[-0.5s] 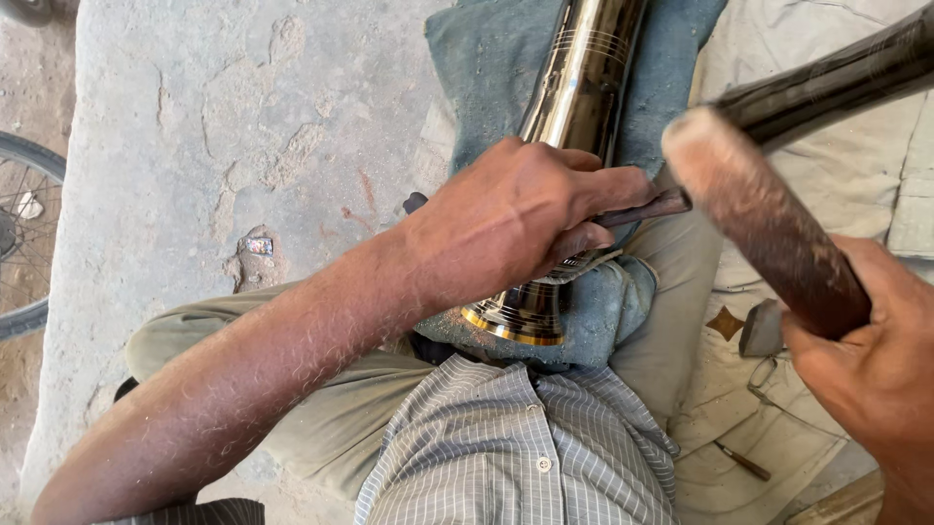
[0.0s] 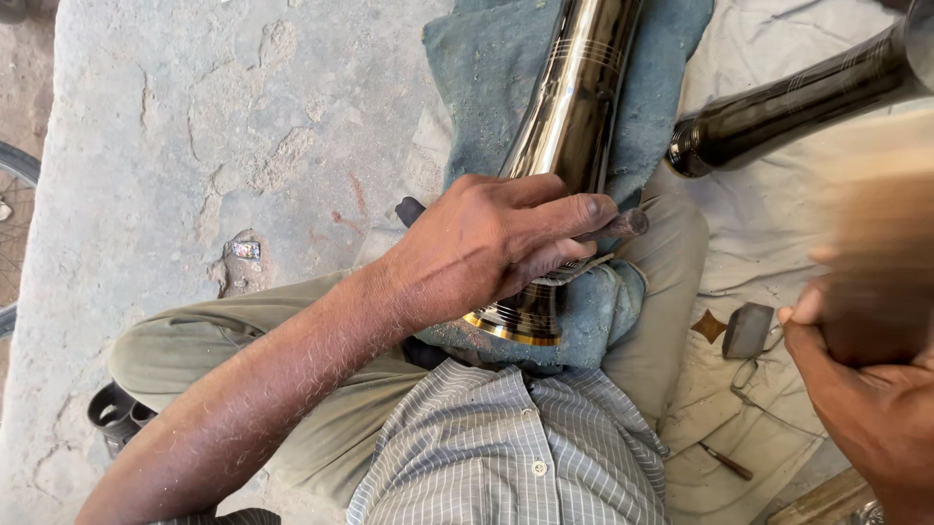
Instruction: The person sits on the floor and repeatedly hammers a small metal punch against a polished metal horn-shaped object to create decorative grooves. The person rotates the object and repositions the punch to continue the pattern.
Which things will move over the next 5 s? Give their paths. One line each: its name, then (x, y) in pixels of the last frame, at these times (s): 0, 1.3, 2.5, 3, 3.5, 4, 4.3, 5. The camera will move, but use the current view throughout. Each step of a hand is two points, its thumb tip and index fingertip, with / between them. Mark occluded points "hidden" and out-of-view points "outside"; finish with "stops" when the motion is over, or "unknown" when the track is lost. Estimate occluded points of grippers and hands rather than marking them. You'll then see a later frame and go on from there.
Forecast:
polished metal vase with gold rim: (566, 122) (545, 118) (529, 112) (529, 110) (525, 109) (564, 116) (586, 117) (588, 125)
small metal punch: (613, 230) (580, 219) (550, 209) (560, 190) (534, 199) (477, 113) (599, 176) (667, 234)
wooden mallet stick: (883, 262) (804, 252) (798, 235) outside outside (699, 225) (711, 221) (779, 293)
left hand: (591, 258)/(615, 207) (569, 243)/(592, 189) (540, 234)/(562, 183) (549, 226)/(585, 158) (528, 235)/(541, 177) (493, 117)/(487, 88) (608, 203)/(612, 162) (641, 246)/(701, 203)
right hand: (789, 323)/(814, 289) (842, 311)/(863, 270) (841, 271)/(846, 225) outside outside (627, 299)/(637, 262) (625, 301)/(645, 252) (724, 354)/(749, 330)

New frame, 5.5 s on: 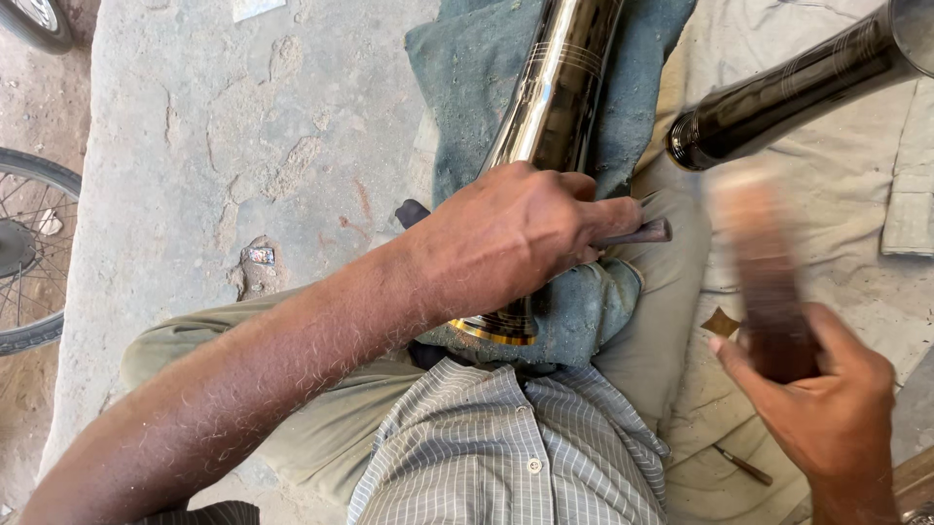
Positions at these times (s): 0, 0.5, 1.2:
small metal punch: (625, 236) (610, 209) (608, 226)
wooden mallet stick: (765, 277) (832, 312) (863, 259)
left hand: (598, 239)/(638, 204) (598, 241)/(629, 186) (580, 253)/(603, 215)
right hand: (727, 344)/(754, 332) (727, 343)/(749, 338) (751, 325)/(781, 311)

